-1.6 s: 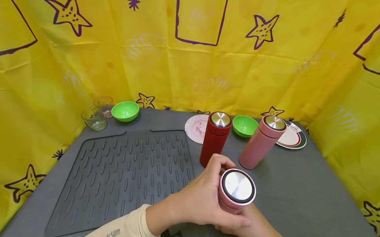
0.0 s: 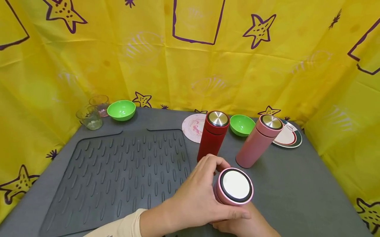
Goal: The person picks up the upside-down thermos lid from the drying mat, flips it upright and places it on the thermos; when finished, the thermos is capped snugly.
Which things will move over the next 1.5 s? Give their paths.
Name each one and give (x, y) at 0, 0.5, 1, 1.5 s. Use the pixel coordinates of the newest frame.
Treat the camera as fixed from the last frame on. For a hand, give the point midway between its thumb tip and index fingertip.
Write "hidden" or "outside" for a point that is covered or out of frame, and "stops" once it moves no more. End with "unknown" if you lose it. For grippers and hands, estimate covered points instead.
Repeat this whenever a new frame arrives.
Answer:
pink thermos lid with steel top: (235, 187) (234, 185) (246, 185) (294, 164)
pink thermos bottle: (217, 201) (216, 214) (230, 203) (270, 181)
left hand: (238, 193) (236, 191) (213, 205) (185, 217)
right hand: (211, 209) (209, 209) (219, 213) (256, 195)

